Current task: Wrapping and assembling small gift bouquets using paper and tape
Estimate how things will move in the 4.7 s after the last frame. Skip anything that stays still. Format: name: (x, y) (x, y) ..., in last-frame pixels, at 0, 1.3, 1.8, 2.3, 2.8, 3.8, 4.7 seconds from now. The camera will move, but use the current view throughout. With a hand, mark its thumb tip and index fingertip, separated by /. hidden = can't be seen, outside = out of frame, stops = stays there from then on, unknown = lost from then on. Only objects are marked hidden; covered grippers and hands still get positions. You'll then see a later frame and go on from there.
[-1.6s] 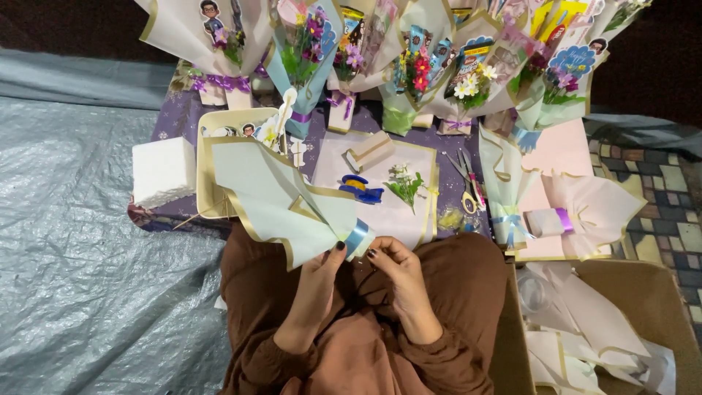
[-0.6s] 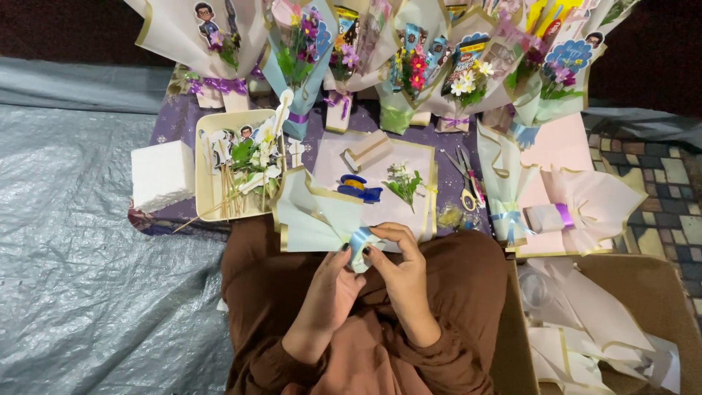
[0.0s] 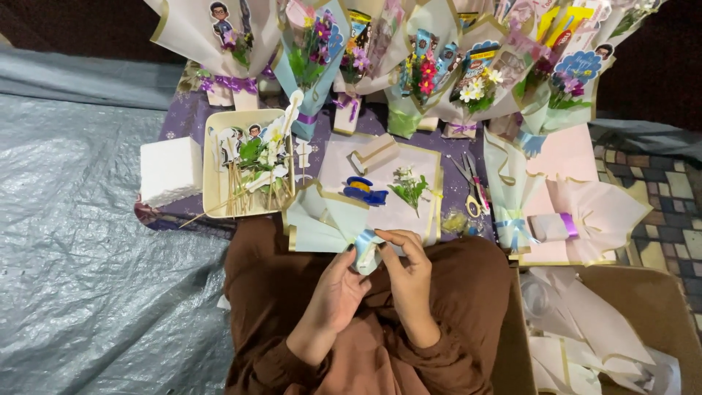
pale green bouquet wrapper with blue ribbon: (337, 227) (358, 218) (228, 205) (216, 207) (230, 203) (344, 117) (376, 113)
small white flower sprig: (409, 189) (409, 189) (409, 189) (409, 182) (429, 168) stops
blue tape dispenser: (364, 192) (364, 192) (364, 192) (364, 192) (363, 186) (381, 188) (381, 194)
left hand: (349, 253)/(361, 251) (367, 280)/(368, 257) (281, 249)/(266, 235) (274, 239)/(267, 231) (294, 225)/(283, 212) (380, 159)/(367, 151) (387, 155)/(372, 141)
right hand: (381, 250)/(376, 236) (381, 281)/(379, 254) (401, 223)/(399, 208) (417, 206)/(424, 207) (374, 204)/(391, 178) (379, 203)/(379, 187) (381, 189)/(385, 191)

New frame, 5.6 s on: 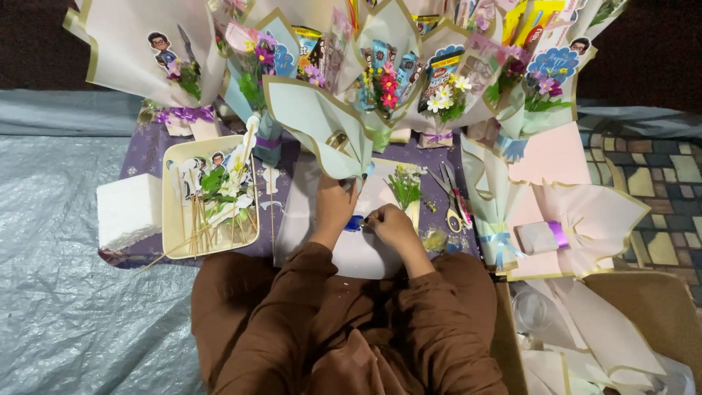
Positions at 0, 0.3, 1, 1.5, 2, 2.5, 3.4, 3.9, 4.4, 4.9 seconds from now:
pale green bouquet wrapper with blue ribbon: (328, 135) (328, 135) (309, 138) (304, 224) (332, 281) (330, 306) (353, 345) (351, 351) stops
blue tape dispenser: (353, 223) (352, 223) (347, 224) (338, 231) (325, 242) stops
left hand: (355, 178)/(338, 165) (357, 178)/(339, 165) (353, 180)/(339, 170) (348, 276)/(357, 256) (375, 340)/(387, 326) (338, 342)/(336, 305) (342, 340)/(329, 306) (351, 353)/(328, 328) (348, 353)/(321, 327) (314, 354)/(306, 357)
right hand: (370, 223)/(373, 224) (370, 223)/(372, 225) (377, 216)/(376, 216) (367, 269)/(422, 207) (371, 302)/(419, 253) (357, 341)/(365, 298) (357, 368)/(387, 280) (354, 365)/(392, 286) (360, 367)/(400, 290) (354, 359)/(387, 306)

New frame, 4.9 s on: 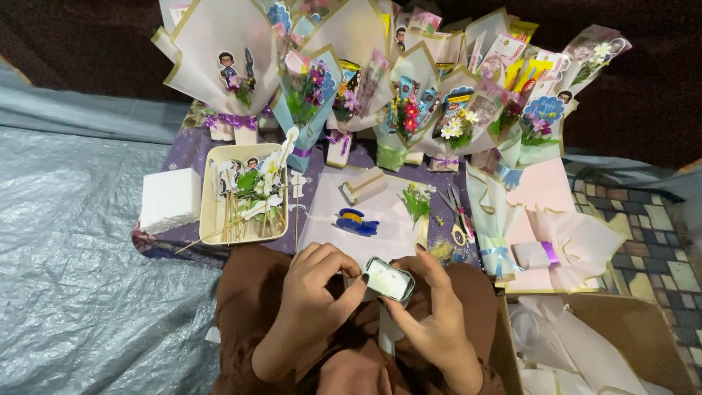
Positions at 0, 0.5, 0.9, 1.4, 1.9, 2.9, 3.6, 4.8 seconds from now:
left hand: (360, 283)/(356, 281) (360, 277)/(362, 276) (365, 293)/(375, 277) (371, 304)/(379, 282) (375, 308)/(379, 285) (373, 306)/(375, 286) (370, 299)/(377, 281) (379, 286)/(380, 277)
right hand: (385, 302)/(418, 249) (382, 301)/(399, 250) (395, 298)/(429, 239) (396, 304)/(421, 237) (391, 306)/(409, 240) (394, 306)/(414, 235) (418, 278)/(407, 276) (405, 277)/(395, 273)

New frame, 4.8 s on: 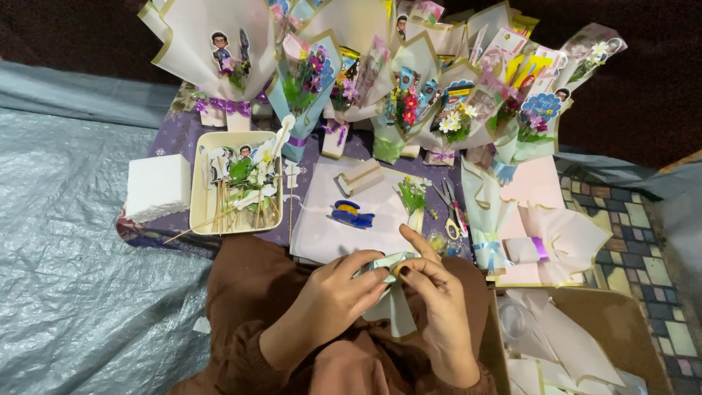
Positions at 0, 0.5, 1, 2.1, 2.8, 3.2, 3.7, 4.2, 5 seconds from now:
pale green bouquet wrapper with blue ribbon: (391, 280) (390, 280) (392, 284) (388, 267) (382, 272) (380, 278) (372, 283) (360, 253) (377, 260)
left hand: (381, 285)/(382, 276) (381, 287)/(383, 275) (380, 291)/(388, 270) (376, 276)/(380, 256) (372, 280)/(375, 257) (371, 282)/(375, 258) (339, 242)/(341, 222) (307, 236)/(314, 228) (342, 264)/(334, 231)
right hand: (405, 275)/(395, 271) (396, 276)/(390, 271) (395, 279)/(396, 278) (410, 262)/(418, 224) (389, 281)/(385, 259) (386, 277)/(384, 260) (425, 282)/(398, 241) (429, 310)/(417, 289) (405, 280)/(404, 268)

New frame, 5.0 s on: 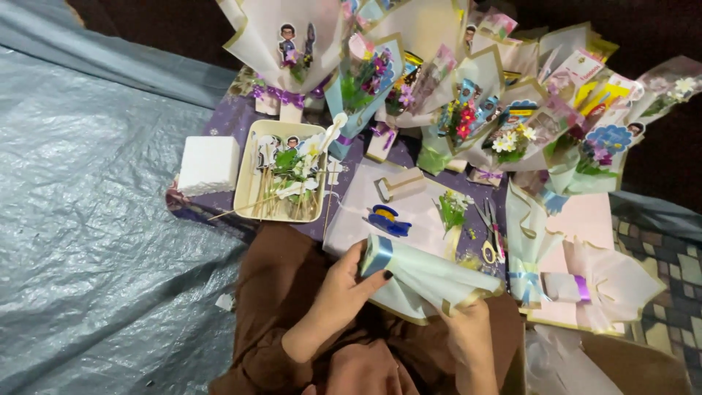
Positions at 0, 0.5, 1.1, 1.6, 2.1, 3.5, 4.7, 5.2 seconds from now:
pale green bouquet wrapper with blue ribbon: (417, 279) (422, 288) (420, 290) (416, 300) (419, 307) (424, 312) (421, 310) (419, 302)
left hand: (386, 278)/(380, 243) (389, 290)/(387, 269) (383, 289)/(400, 260) (387, 293)/(395, 276) (389, 305)/(409, 294) (399, 356)/(417, 289) (407, 306)/(415, 295) (408, 329)/(416, 285)
right hand: (440, 304)/(440, 291) (435, 300)/(438, 284) (435, 300)/(433, 283) (429, 306)/(432, 284) (427, 308)/(425, 284) (435, 313)/(427, 296) (432, 309)/(427, 294) (427, 303)/(418, 295)

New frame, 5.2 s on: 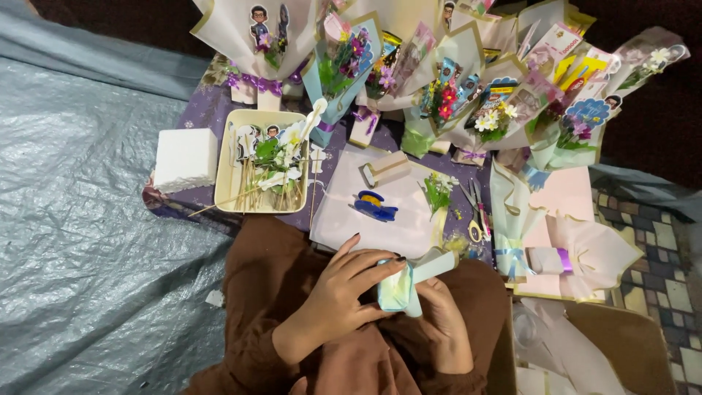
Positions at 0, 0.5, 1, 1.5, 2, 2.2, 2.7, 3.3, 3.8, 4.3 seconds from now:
pale green bouquet wrapper with blue ribbon: (406, 283) (401, 279) (363, 203) (404, 146) (438, 151) (447, 159) (420, 147) (398, 166) (389, 164) (384, 167)
blue tape dispenser: (374, 206) (374, 206) (374, 206) (374, 206) (394, 215) (391, 216) (384, 218) (390, 220) (389, 221) (385, 226)
left hand: (397, 311)/(402, 268) (392, 305)/(397, 264) (361, 227)/(342, 197) (400, 165)/(389, 138) (425, 168)/(436, 159) (429, 179)/(444, 174) (415, 180)/(425, 177) (402, 198)/(412, 196) stops
right hand: (415, 283)/(406, 277) (433, 281)/(420, 279) (446, 267)/(433, 266) (403, 230)/(407, 207) (385, 227)/(391, 211) (386, 230)/(388, 220) (379, 234)/(382, 221) (379, 229)/(381, 227) (380, 225)/(383, 226) (380, 230)/(379, 233)

